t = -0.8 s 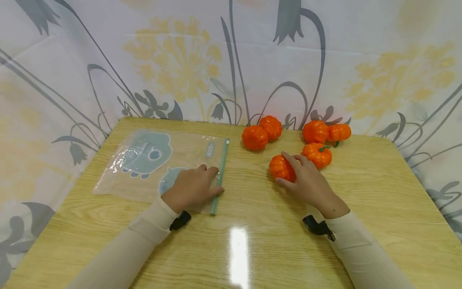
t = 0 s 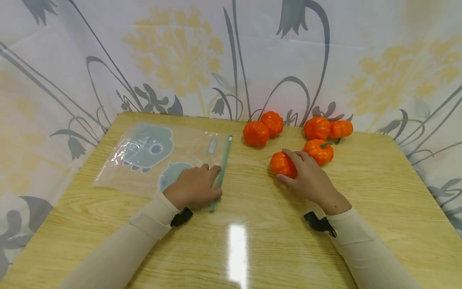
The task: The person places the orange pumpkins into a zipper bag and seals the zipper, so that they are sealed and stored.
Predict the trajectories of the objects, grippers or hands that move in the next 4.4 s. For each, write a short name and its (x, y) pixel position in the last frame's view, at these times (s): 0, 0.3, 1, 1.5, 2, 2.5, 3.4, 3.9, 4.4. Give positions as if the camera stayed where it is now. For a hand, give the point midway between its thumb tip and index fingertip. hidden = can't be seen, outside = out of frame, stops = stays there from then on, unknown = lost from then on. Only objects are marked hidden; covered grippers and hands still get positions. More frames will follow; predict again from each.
clear zipper bag with blue cartoon print: (167, 165) (168, 164) (167, 164) (168, 162) (168, 161) (170, 162) (177, 165) (180, 168) (180, 170)
small orange pumpkin: (284, 165) (282, 165) (280, 163) (278, 161) (278, 160) (277, 161) (260, 167) (244, 166) (242, 169)
left hand: (223, 177) (221, 177) (221, 176) (222, 172) (222, 171) (223, 173) (232, 173) (233, 178) (234, 182)
right hand: (282, 163) (282, 162) (280, 162) (278, 159) (276, 158) (275, 159) (260, 164) (248, 166) (247, 169)

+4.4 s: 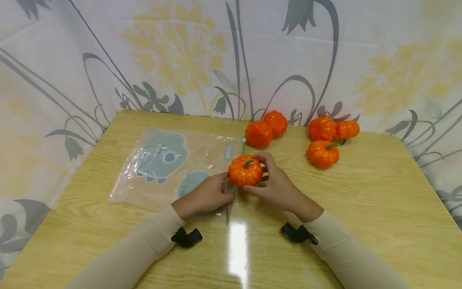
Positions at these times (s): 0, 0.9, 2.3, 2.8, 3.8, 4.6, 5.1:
clear zipper bag with blue cartoon print: (180, 172) (182, 172) (184, 167) (188, 166) (193, 164) (190, 164) (188, 164)
small orange pumpkin: (245, 172) (247, 173) (248, 176) (247, 177) (243, 176) (239, 176) (236, 175)
left hand: (236, 185) (237, 181) (237, 172) stops

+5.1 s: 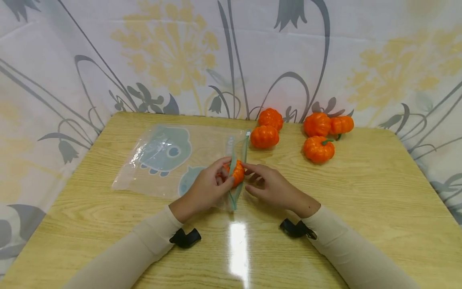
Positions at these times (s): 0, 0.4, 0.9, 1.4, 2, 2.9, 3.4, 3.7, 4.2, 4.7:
small orange pumpkin: (264, 137) (264, 137) (264, 137) (258, 138) (258, 139) (257, 147) (258, 152) (255, 157) (254, 160) (254, 162)
right hand: (245, 174) (244, 175) (260, 155) (269, 122) (264, 130) (263, 146) (260, 150) (258, 154) (256, 157) (255, 159)

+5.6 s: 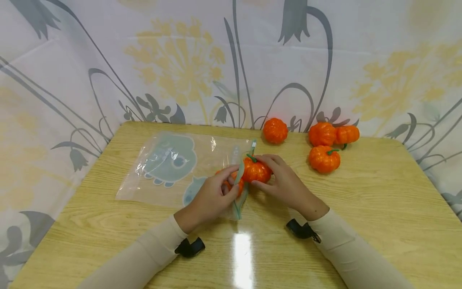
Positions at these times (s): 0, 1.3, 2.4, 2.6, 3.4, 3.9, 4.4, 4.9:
small orange pumpkin: (256, 171) (255, 169) (247, 171) (247, 171) (246, 173) (246, 173) (245, 174) (239, 172)
left hand: (243, 176) (244, 176) (244, 176) (243, 176) (248, 183) (249, 188) stops

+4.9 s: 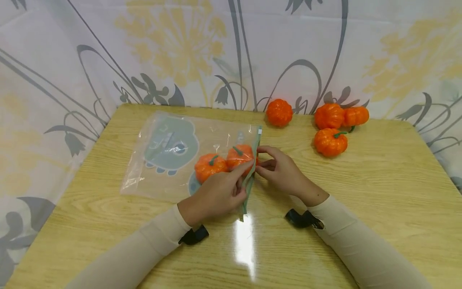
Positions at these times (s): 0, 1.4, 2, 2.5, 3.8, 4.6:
small orange pumpkin: (242, 159) (229, 166) stops
small orange pumpkin: (279, 113) (276, 113) (276, 113) (278, 114) (282, 126) (274, 152)
right hand: (257, 158) (272, 123) (270, 118) (274, 115) (280, 125) (274, 145)

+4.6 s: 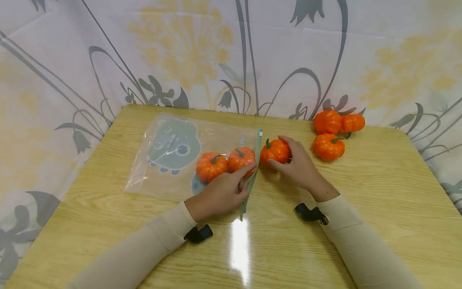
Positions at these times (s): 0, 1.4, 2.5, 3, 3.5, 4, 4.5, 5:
small orange pumpkin: (276, 153) (269, 160) (261, 162) (259, 162) (258, 162) (257, 163) (254, 161) (249, 161)
right hand: (276, 147) (272, 158) (265, 161) stops

